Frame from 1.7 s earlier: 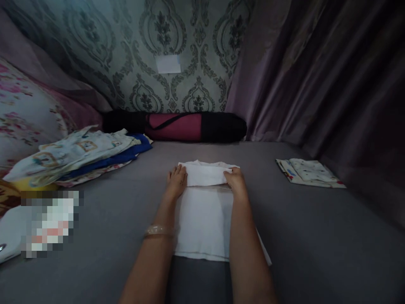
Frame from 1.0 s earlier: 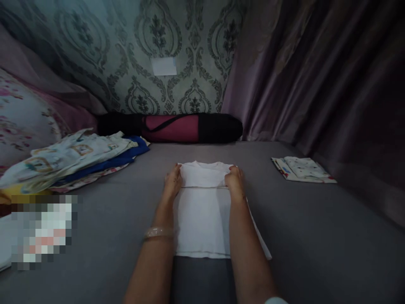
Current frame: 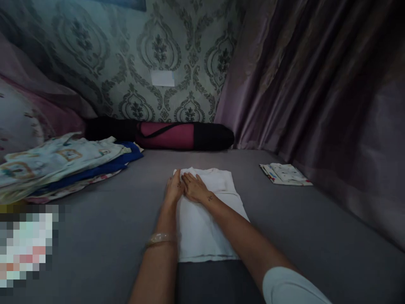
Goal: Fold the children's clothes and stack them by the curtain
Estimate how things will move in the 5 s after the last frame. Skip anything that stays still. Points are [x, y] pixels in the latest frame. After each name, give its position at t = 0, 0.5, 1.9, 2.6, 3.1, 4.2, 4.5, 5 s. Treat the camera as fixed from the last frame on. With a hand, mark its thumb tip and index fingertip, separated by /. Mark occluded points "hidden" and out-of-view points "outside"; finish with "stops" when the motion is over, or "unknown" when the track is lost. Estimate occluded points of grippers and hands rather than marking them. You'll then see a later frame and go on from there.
right hand: [184, 185]/[182, 176] [192, 187]/[194, 177] [215, 191]/[212, 181] [214, 191]/[212, 181] [214, 203]/[210, 190] [249, 233]/[237, 223] [245, 230]/[234, 219] [273, 267]/[255, 255]

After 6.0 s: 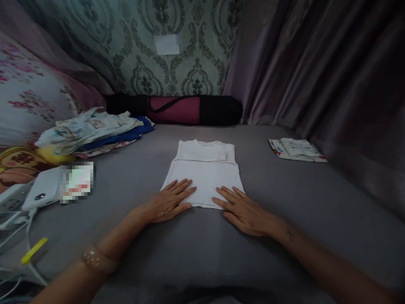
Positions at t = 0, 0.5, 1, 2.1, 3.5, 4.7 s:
white sleeveless child's shirt: [205, 173] [205, 173] [206, 175] [210, 171] [209, 159] [209, 159]
left hand: [188, 206]/[198, 189] [164, 204]/[174, 199] [162, 199]/[174, 196] [167, 179]/[174, 181] [182, 148]/[183, 142] [177, 164]/[174, 170]
right hand: [226, 215]/[213, 200] [249, 217]/[239, 208] [253, 210]/[237, 205] [261, 189]/[248, 186] [237, 146]/[234, 146] [239, 170]/[240, 174]

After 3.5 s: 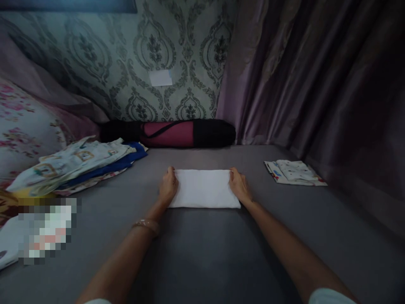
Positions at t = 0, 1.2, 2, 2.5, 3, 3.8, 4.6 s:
left hand: [174, 177]/[175, 171] [167, 198]/[164, 205] [180, 189]/[181, 182] [197, 183]/[196, 176] [195, 185]/[191, 175] [183, 182]/[177, 175] [176, 191]/[172, 183]
right hand: [232, 173]/[229, 172] [235, 200]/[237, 205] [229, 184]/[225, 184] [200, 186]/[198, 178] [207, 186]/[207, 177] [221, 183]/[223, 174] [214, 185]/[218, 176]

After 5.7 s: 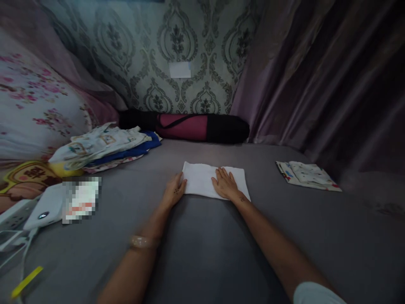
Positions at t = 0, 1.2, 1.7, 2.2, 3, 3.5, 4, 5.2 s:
white sleeveless child's shirt: [212, 182] [212, 182] [212, 182] [212, 182] [212, 182] [212, 182] [215, 183] [215, 192]
left hand: [185, 180]/[183, 173] [175, 178]/[179, 172] [173, 178]/[177, 171] [200, 175]/[201, 166] [192, 176]/[189, 169] [191, 177]/[187, 169] [185, 177]/[180, 180] [214, 180]/[214, 175]
right hand: [213, 178]/[217, 170] [189, 172]/[193, 164] [179, 177]/[184, 168] [209, 174]/[211, 165] [227, 178]/[230, 169] [232, 178]/[231, 170] [241, 182]/[241, 183] [238, 187]/[243, 191]

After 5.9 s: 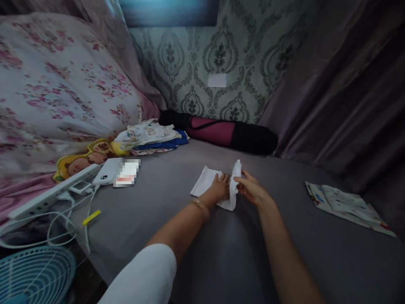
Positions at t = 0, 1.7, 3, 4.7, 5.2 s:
left hand: [233, 193]/[235, 183] [201, 182]/[199, 185] [195, 177]/[194, 175] [202, 180]/[196, 184] [206, 179]/[203, 180]
right hand: [235, 179]/[235, 170] [211, 171]/[210, 171] [210, 179]/[215, 172] [230, 174]/[225, 171] [231, 174]/[225, 174]

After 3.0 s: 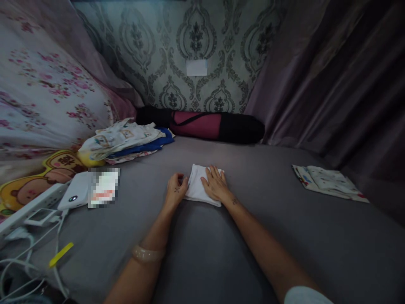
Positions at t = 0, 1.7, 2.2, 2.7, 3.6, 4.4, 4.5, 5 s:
white sleeveless child's shirt: [205, 185] [206, 185] [207, 184] [218, 176] [226, 176] [225, 180] stops
left hand: [186, 178]/[184, 176] [194, 180]/[188, 186] [198, 179]/[195, 181] [224, 170]/[217, 161] unknown
right hand: [202, 178]/[207, 169] [223, 169]/[216, 167] [223, 170]/[217, 170] [231, 165]/[221, 165] [235, 169]/[228, 166] [236, 179]/[238, 170] [239, 178]/[239, 170] [222, 173]/[226, 165]

